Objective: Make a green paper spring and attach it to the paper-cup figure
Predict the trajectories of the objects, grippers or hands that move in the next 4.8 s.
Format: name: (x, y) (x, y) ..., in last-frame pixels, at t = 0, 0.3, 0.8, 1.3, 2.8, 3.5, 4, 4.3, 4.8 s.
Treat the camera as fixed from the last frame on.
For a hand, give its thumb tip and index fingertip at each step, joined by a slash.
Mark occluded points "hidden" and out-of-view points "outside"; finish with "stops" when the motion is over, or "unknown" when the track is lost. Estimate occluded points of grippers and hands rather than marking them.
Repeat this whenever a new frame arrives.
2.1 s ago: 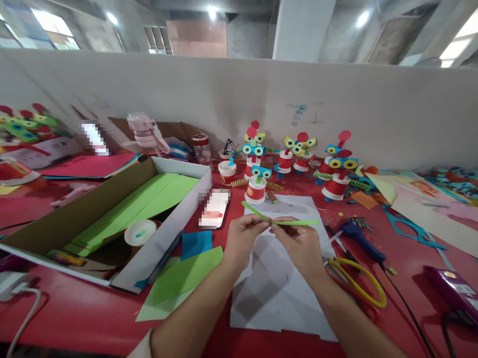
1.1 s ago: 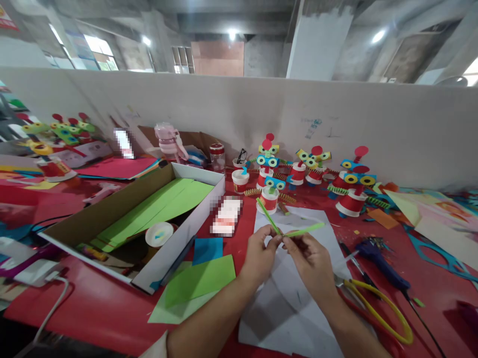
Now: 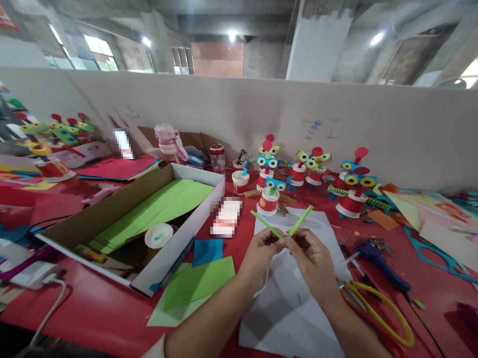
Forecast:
left hand: (292, 239)/(286, 237) (283, 234)/(275, 234) (282, 233)/(278, 234) (288, 235)/(282, 235) (290, 240)/(287, 236) (292, 239)/(285, 237) (289, 236)/(284, 235) (288, 233)/(284, 232) (287, 234)/(281, 235)
right hand: (286, 237)/(286, 238) (281, 240)/(280, 238) (288, 239)/(282, 240) (287, 242)/(284, 236) (295, 234)/(296, 234) (287, 239)/(288, 236) (292, 234)/(288, 235) (287, 237)/(285, 237) (288, 236)/(286, 239)

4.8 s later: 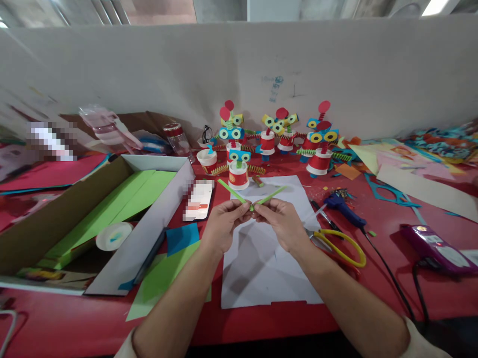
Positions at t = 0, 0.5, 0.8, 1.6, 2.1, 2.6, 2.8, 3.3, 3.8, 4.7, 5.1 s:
folded green paper strips: (252, 206) (250, 207) (249, 203) (254, 203) (255, 202) (256, 202) (256, 202) (253, 205) (252, 201) (248, 206) (242, 201)
right hand: (254, 205)/(254, 209) (253, 212)/(254, 204) (251, 210)/(251, 206) (254, 208)/(254, 201) (257, 204)/(255, 203) (257, 204)/(257, 202) (257, 204)/(257, 202) (254, 209)/(250, 204) (254, 205)/(254, 203) (252, 205)/(252, 206) (261, 196)/(261, 198)

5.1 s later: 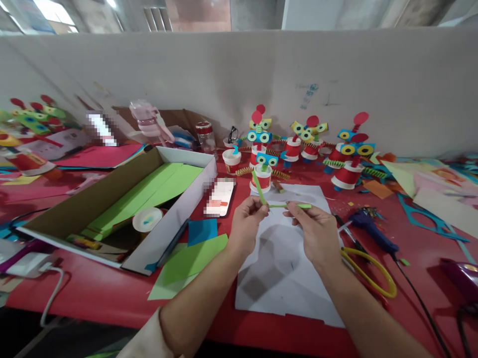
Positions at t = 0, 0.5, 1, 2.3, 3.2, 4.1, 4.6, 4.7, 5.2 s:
folded green paper strips: (267, 205) (268, 206) (279, 212) stops
left hand: (270, 208)/(265, 209) (273, 209)/(265, 209) (282, 214)/(275, 214) (279, 208)/(276, 208) (278, 208)/(273, 209) (282, 215)/(277, 212) (280, 212)/(274, 210) (278, 211)/(272, 210) (276, 206)/(274, 210)
right hand: (288, 203)/(287, 205) (295, 203)/(293, 198) (282, 208)/(281, 205) (280, 211)/(275, 213) (280, 213)/(285, 205) (281, 212)/(283, 213) (278, 216)/(276, 210) (276, 216)/(275, 210) (279, 213)/(276, 212)

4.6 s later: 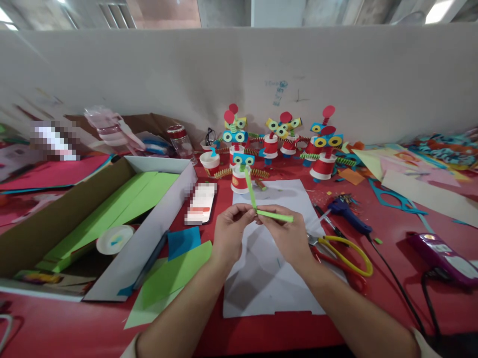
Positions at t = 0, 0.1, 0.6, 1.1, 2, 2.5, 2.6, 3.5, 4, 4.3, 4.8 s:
left hand: (258, 211)/(254, 210) (257, 210)/(252, 210) (254, 205)/(253, 210) (257, 212)/(249, 216) (259, 212)/(256, 212) (257, 210)/(255, 211) (259, 210)/(255, 212) (257, 211)/(255, 213) (254, 208)/(247, 214) (254, 211)/(247, 215) (249, 208)/(241, 212)
right hand: (256, 216)/(255, 210) (254, 216)/(253, 210) (258, 213)/(255, 212) (257, 214)/(261, 205) (257, 212)/(259, 211) (258, 211)/(254, 210) (257, 211)/(255, 210) (257, 210)/(256, 212) (268, 202)/(271, 203) (274, 199)/(272, 201) (281, 194)/(284, 191)

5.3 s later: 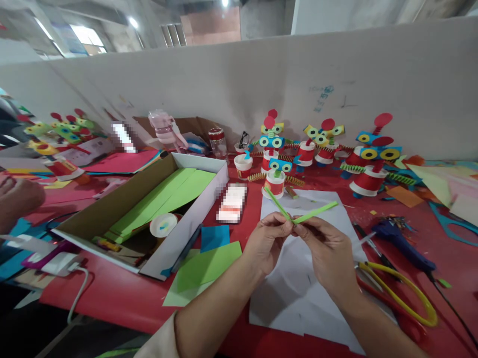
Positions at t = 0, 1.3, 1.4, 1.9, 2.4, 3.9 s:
left hand: (298, 224)/(286, 225) (294, 215)/(287, 224) (294, 217)/(287, 224) (300, 219)/(298, 218) (298, 224)/(292, 220) (294, 220)/(290, 220)
right hand: (292, 225)/(292, 224) (293, 221)/(292, 219) (293, 221)/(291, 219) (297, 220)/(296, 220) (302, 221)/(302, 220) (296, 220)/(293, 221)

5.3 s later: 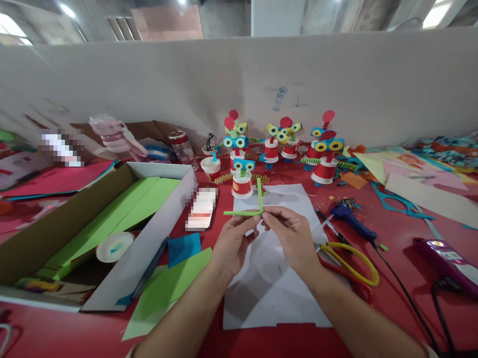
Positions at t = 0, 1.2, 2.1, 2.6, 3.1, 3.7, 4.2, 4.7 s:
folded green paper strips: (261, 212) (259, 215) (257, 215) (254, 216) (254, 217) (253, 214) (252, 212) (255, 214)
right hand: (261, 214)/(259, 211) (260, 217)/(260, 215) (259, 217)/(256, 216) (258, 218)/(256, 216) (262, 212)/(259, 216) (265, 215)/(264, 210) (276, 209)/(276, 206) (260, 217)/(260, 215)

